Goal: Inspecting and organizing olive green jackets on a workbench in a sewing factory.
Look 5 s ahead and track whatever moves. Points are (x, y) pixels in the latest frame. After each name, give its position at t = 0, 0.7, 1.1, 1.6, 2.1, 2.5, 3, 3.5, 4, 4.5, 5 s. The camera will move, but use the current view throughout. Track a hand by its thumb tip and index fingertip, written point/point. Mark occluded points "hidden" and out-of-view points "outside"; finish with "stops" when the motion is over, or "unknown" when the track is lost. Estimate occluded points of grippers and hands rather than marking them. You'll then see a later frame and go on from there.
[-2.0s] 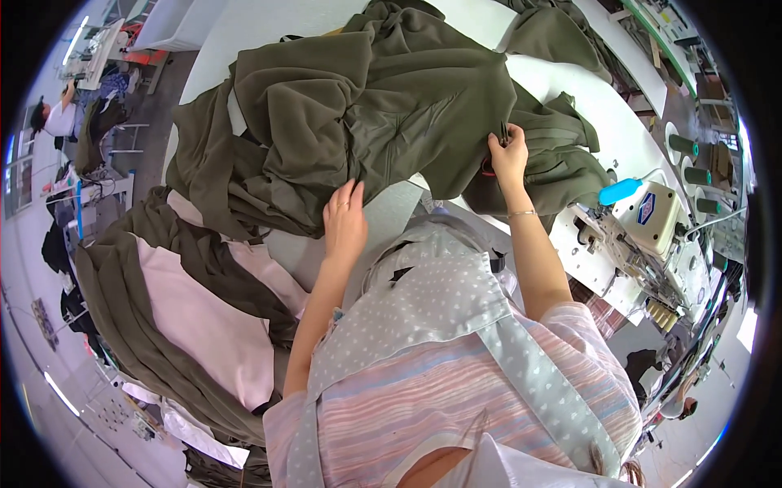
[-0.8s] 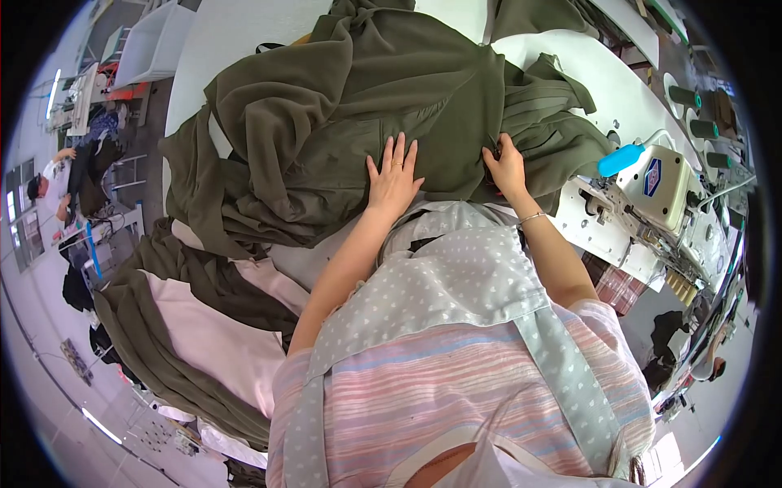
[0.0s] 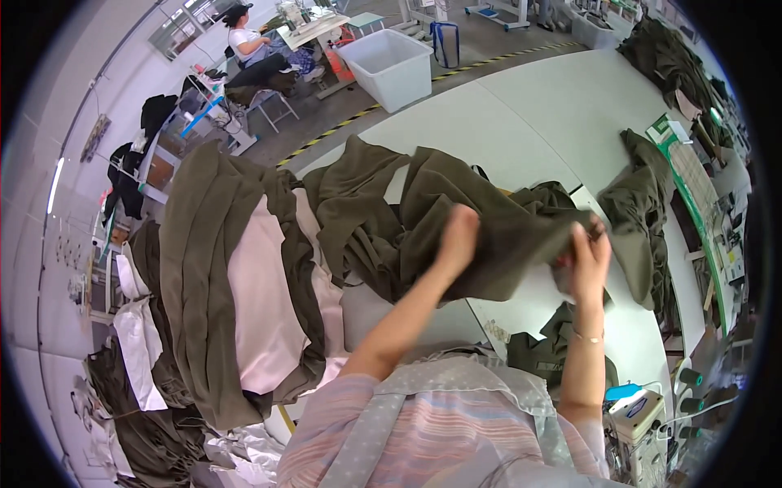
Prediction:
olive green jacket: (446, 226) (413, 237) (394, 226) (389, 210) (397, 205) (412, 205) (415, 212) (408, 211) (414, 210) (396, 211) (407, 231)
red-handled thread snips: (586, 238) (541, 235) (496, 167) (470, 151) (489, 141) hidden hidden hidden hidden hidden hidden
left hand: (470, 220)/(469, 222) (389, 230)/(376, 233) (351, 180)/(355, 187) (394, 176)/(399, 192) (395, 165)/(406, 175) (400, 163)/(406, 172) (413, 172)/(417, 180) (416, 173)/(423, 181) (411, 180)/(408, 178) (418, 243)/(407, 216) (395, 261)/(395, 238)
right hand: (571, 227)/(573, 224) (523, 228)/(521, 226) (479, 163)/(477, 169) (461, 143)/(447, 148) (480, 135)/(462, 135) (495, 148)/(480, 141) (499, 157)/(487, 148) (495, 154)/(483, 147) (498, 154)/(486, 149) (494, 151)/(482, 147) (566, 194)/(555, 186)

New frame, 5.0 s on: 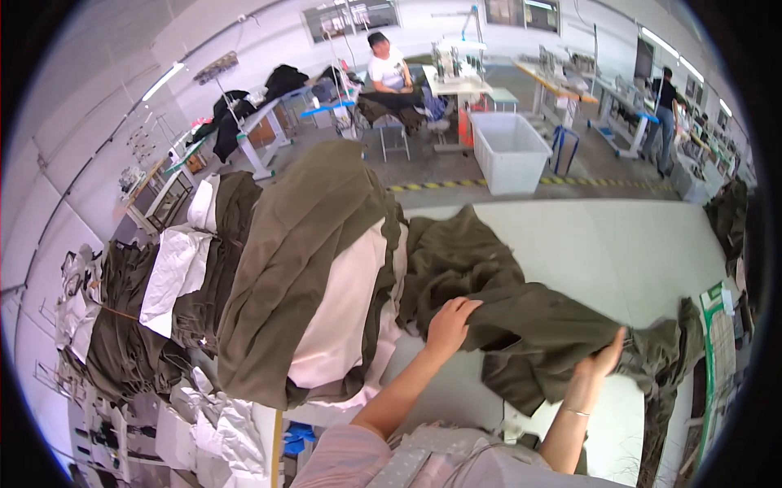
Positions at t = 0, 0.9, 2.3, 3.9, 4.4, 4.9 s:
olive green jacket: (495, 305) (479, 340) (455, 355) (538, 249) (497, 160) (486, 206)
red-handled thread snips: hidden hidden (505, 376) (641, 192) (599, 235) (567, 263)
left hand: (471, 324)/(482, 306) (430, 373)/(430, 373) (334, 338)/(355, 333) (452, 205)/(442, 199) outside (337, 38)/(358, 33)
right hand: (625, 324)/(618, 315) (520, 383)/(553, 359) (517, 340)/(509, 350) (627, 119)/(628, 118) unknown

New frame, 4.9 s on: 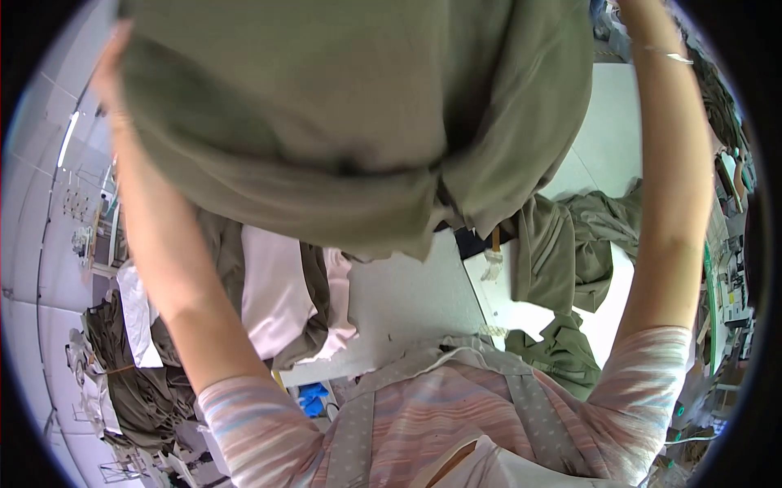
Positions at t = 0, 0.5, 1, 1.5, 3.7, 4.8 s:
olive green jacket: (354, 110) (450, 235) (461, 239) (459, 245) (146, 276) (250, 214)
red-handled thread snips: (496, 141) (481, 167) (452, 297) (447, 300) hidden (508, 302)
left hand: (144, 37)/(167, 17) (444, 275)/(444, 267) (434, 280)/(439, 274) (427, 285)/(427, 268) (132, 306)/(140, 290) (354, 200)/(382, 166)
right hand: outside (476, 146)/(474, 143) (451, 273)/(445, 286) (443, 283)/(441, 299) (226, 318)/(182, 314) (503, 297)/(496, 295)

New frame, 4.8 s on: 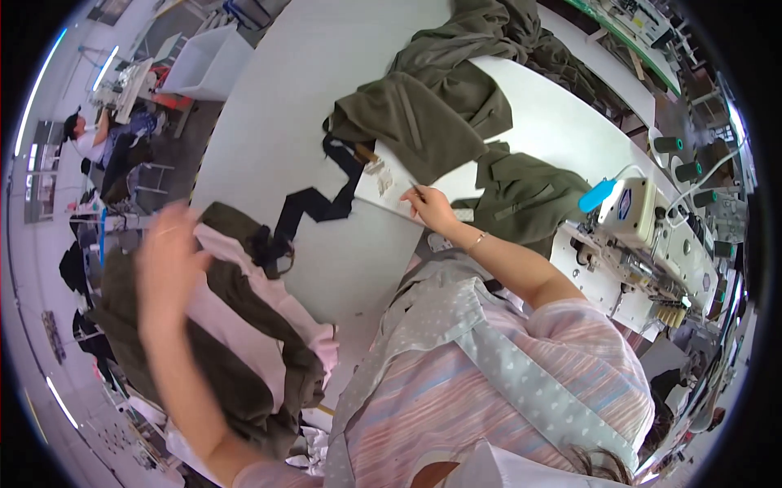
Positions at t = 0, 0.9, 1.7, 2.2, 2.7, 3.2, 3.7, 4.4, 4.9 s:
olive green jacket: (428, 104) (385, 109) (344, 106) (204, 195) (269, 174) (277, 161) (298, 170) (303, 168) (313, 182)
red-handled thread snips: (419, 195) (511, 77) hidden hidden (252, 71) (293, 148) (324, 203) (353, 187) (328, 141)
left hand: (209, 262)/(199, 220) (168, 272)/(170, 275) (68, 295)/(69, 290) (72, 360)/(67, 357) (303, 191)/(298, 189) (298, 190)/(303, 198) (309, 216)/(315, 187) (303, 236)/(306, 221) (282, 240)/(253, 237)
right hand: (410, 196)/(405, 200) (500, 61)/(501, 68) unknown

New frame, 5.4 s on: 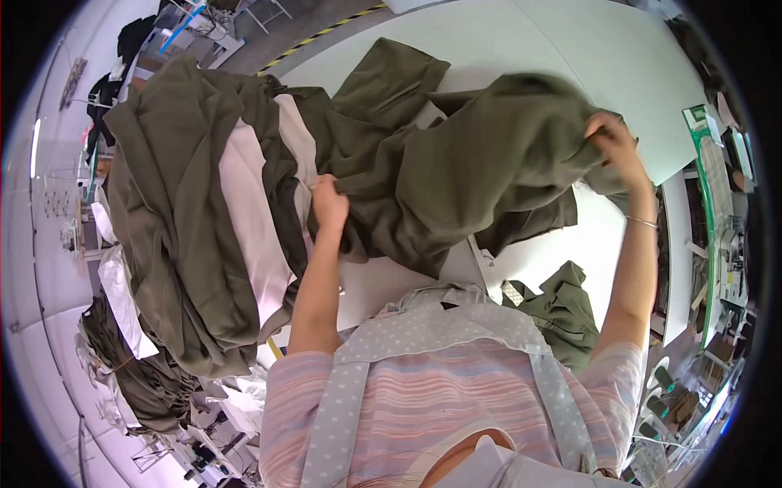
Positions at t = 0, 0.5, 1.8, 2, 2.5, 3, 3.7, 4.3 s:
olive green jacket: (446, 165) (438, 179) outside (398, 74) (440, 166) (447, 155) (461, 141) (452, 151)
olive green jacket: (609, 156) (609, 156) (609, 156) (609, 156) (609, 156) (609, 156) (622, 169) (607, 91)
red-handled thread snips: (515, 146) (541, 144) hidden hidden hidden hidden hidden hidden
right hand: (601, 138)/(597, 133) (518, 140)/(519, 130) unknown

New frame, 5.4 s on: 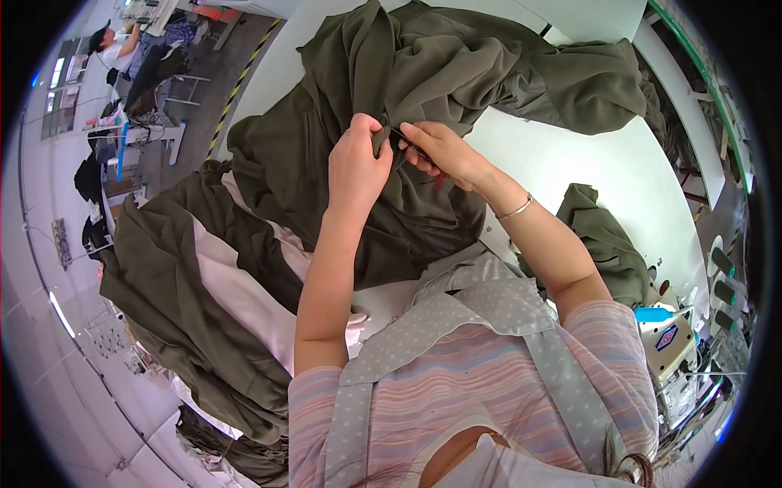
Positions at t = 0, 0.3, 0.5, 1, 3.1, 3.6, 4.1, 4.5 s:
olive green jacket: (336, 183) (331, 183) (350, 184) (330, 185) (187, 182) (129, 243) (91, 446) (198, 378)
olive green jacket: (513, 73) (513, 73) (513, 73) (507, 61) (478, 173) stops
red-handled thread snips: (418, 152) (423, 160) hidden hidden hidden (279, 411) (77, 279) hidden
left hand: (387, 140)/(374, 131) (394, 141)/(383, 131) (362, 130)/(355, 125) (254, 213)/(249, 210) unknown
right hand: (402, 124)/(403, 148) (402, 116)/(404, 140) (413, 101)/(423, 99) (575, 92)/(580, 93) unknown

